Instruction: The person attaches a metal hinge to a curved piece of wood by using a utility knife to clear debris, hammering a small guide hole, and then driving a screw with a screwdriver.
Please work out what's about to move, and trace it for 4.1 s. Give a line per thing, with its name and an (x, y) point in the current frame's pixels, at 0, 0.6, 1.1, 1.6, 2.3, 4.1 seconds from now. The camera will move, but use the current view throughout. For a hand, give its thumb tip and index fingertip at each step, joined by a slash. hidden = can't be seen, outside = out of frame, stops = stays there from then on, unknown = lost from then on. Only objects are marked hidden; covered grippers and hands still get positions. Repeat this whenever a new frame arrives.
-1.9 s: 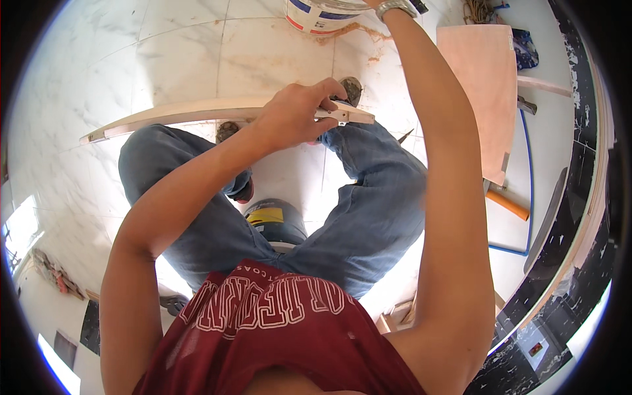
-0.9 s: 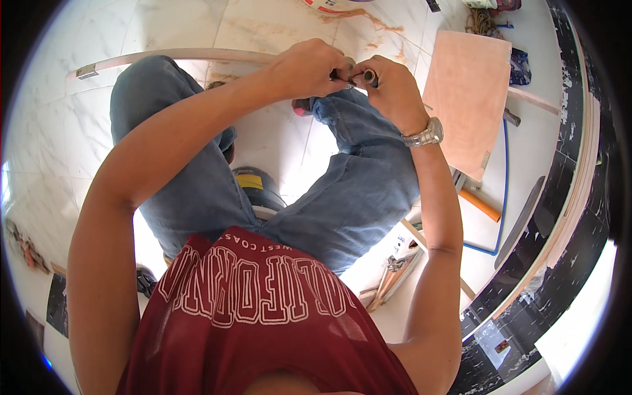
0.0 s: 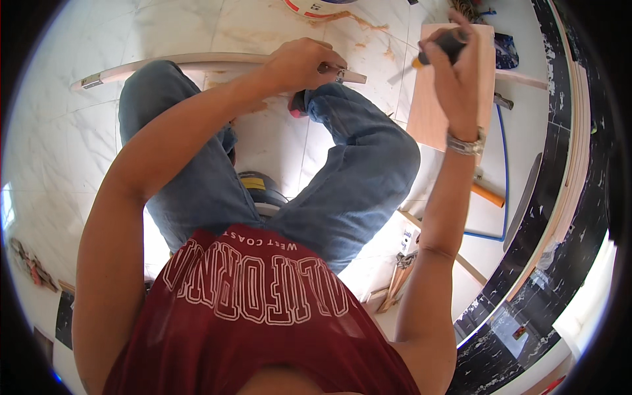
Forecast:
wooden panel: (219, 61) (221, 62) (217, 62) (220, 62) (216, 63) (259, 81)
black and yellow screwdriver: (425, 58) (399, 53) (393, 50) (390, 55) (388, 51) (360, 70)
metal hinge: (338, 73) (339, 76) (336, 75) (338, 77) (335, 75) (326, 64)
left hand: (332, 73)/(339, 66) (331, 75)/(335, 67) (331, 74)/(335, 67) (330, 74)/(337, 65) (330, 74)/(335, 68) (320, 66)/(319, 58)
right hand: (422, 37)/(434, 19) (413, 42)/(444, 18) (413, 39)/(441, 17) (402, 38)/(430, 14) (416, 40)/(421, 29) (387, 36)/(393, 26)

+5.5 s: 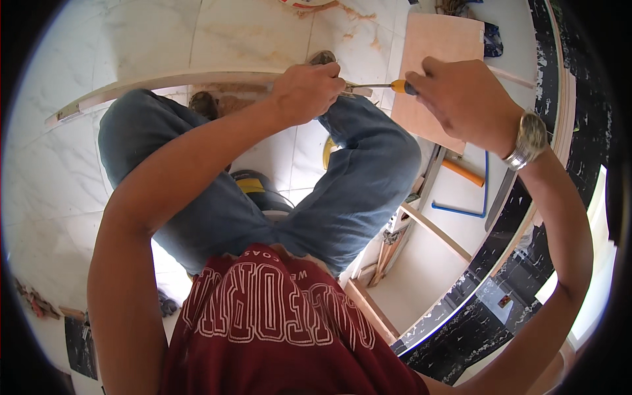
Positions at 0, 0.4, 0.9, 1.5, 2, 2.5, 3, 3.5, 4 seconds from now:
wooden panel: (212, 77) (214, 75) (236, 73) (244, 68) (215, 75) (205, 78) (207, 78) (203, 78) (202, 74)
black and yellow screwdriver: (403, 87) (401, 86) (401, 101) (405, 94) (397, 84) (401, 90) (407, 87) (404, 89) (398, 82)
left hand: (334, 92)/(331, 90) (329, 95)/(331, 91) (310, 101)/(317, 97) (314, 103)/(319, 97) (327, 92)/(328, 88) (328, 93)/(330, 88) (325, 91)/(333, 90) stops
right hand: (424, 98)/(416, 80) (425, 91)/(425, 81) (426, 124)/(414, 102) (435, 116)/(422, 91) (428, 101)/(417, 84) (424, 103)/(413, 84) (425, 99)/(417, 87) (424, 100)/(412, 84) (423, 101)/(408, 80)

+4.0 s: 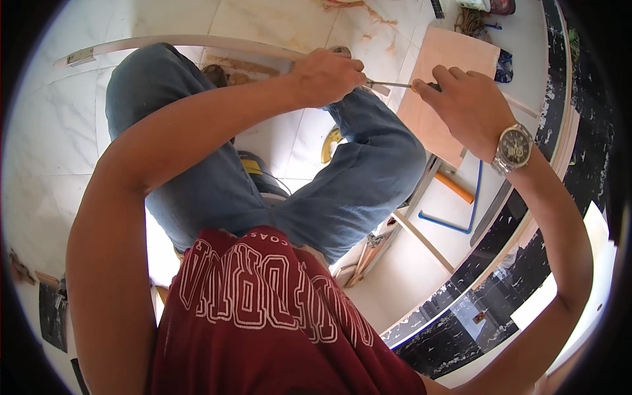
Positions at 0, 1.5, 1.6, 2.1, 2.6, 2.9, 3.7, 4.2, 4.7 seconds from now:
wooden panel: (225, 43) (232, 46) (228, 44) (223, 47) (231, 45) (233, 47) (234, 46) (242, 49) (238, 50)
right hand: (439, 108)/(429, 87) (435, 103)/(425, 91) (434, 106)/(426, 95) (440, 104)/(431, 89) (437, 111)/(427, 90) (439, 98)/(430, 86) (438, 99)/(428, 89) (437, 93)/(426, 87) (431, 96)/(422, 88)

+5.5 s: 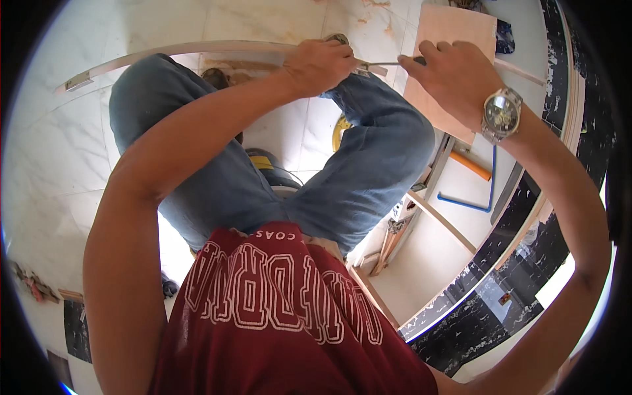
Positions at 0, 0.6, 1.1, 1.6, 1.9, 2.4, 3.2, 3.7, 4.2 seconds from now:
wooden panel: (221, 46) (222, 44) (228, 46) (260, 53) (277, 61) (291, 64) (315, 50) (315, 50) (295, 49)
black and yellow screwdriver: (410, 62) (401, 64) (415, 65) (471, 38) (456, 59) (536, 114) (490, 66) (461, 45) (368, 50)
metal hinge: (360, 68) (366, 65) (364, 66) (375, 66) (370, 68) (364, 67) (369, 62) (369, 62) (355, 63)
left hand: (345, 69)/(348, 65) (345, 65)/(351, 63) (351, 65)/(348, 61) (351, 59)/(356, 48) (335, 57)/(337, 45) (337, 51)/(332, 44) outside outside outside
right hand: (431, 83)/(409, 59) (419, 83)/(406, 65) (422, 60)/(416, 51) (475, 10)/(459, 11) (486, 50)/(476, 33) (533, 122)/(535, 109) (491, 56)/(476, 55) (447, 41)/(438, 42) (360, 63)/(364, 45)

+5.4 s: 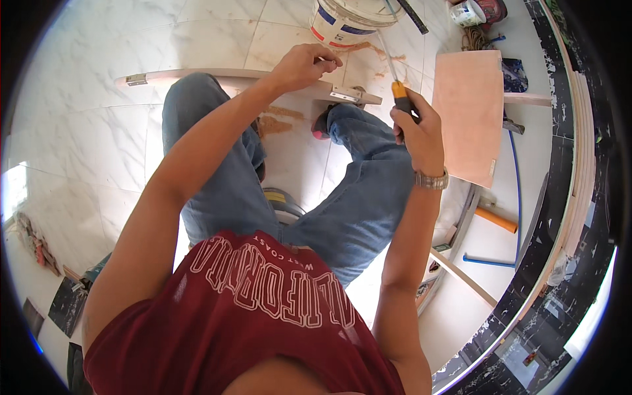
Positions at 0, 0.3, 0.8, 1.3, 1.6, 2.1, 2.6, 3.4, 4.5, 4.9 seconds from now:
black and yellow screwdriver: (400, 93) (371, 95) (357, 97) (359, 96) (397, 93) (393, 106) (398, 95) (370, 59) (373, 70) (368, 72)
small screw: (327, 61) hidden hidden hidden hidden (343, 72) (346, 78) (342, 87) (346, 88) hidden
left hand: (334, 66)/(336, 61) (338, 74)/(337, 76) (336, 73)/(334, 77) (339, 74)/(337, 77) (336, 68)/(339, 66) (336, 70)/(342, 69) (341, 76)/(349, 75) (336, 84)/(343, 86) (343, 91)/(351, 89) (332, 97)/(345, 89)
right hand: (397, 109)/(398, 96) (357, 103)/(367, 95) (341, 103)/(347, 95) (342, 102)/(349, 95) (377, 100)/(385, 93) (417, 122)/(420, 116) (427, 107)/(429, 101) (380, 39)/(387, 45) (383, 54)/(387, 49) (383, 56)/(381, 47)

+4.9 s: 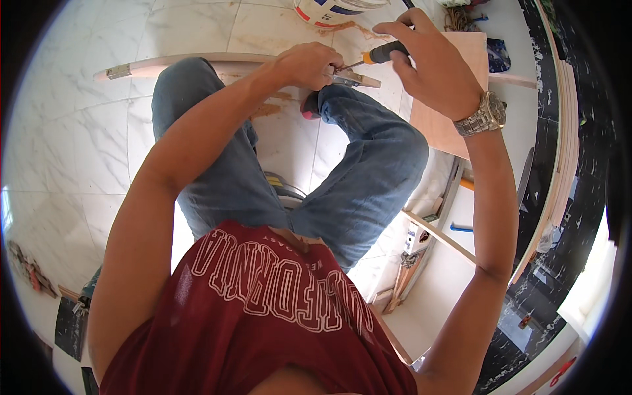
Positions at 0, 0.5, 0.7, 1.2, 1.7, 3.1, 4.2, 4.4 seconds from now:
left hand: (326, 77)/(338, 69) (337, 72)/(347, 70) (349, 69)/(357, 70) (346, 66)/(353, 70) (350, 66)/(354, 69) (359, 60)/(352, 68) stops
right hand: (390, 41)/(387, 32) (392, 42)/(383, 30) (398, 41)/(390, 29) (401, 48)/(396, 40) (399, 52)/(394, 44) (394, 36)/(389, 29) (404, 42)/(396, 34) (404, 45)/(400, 39)

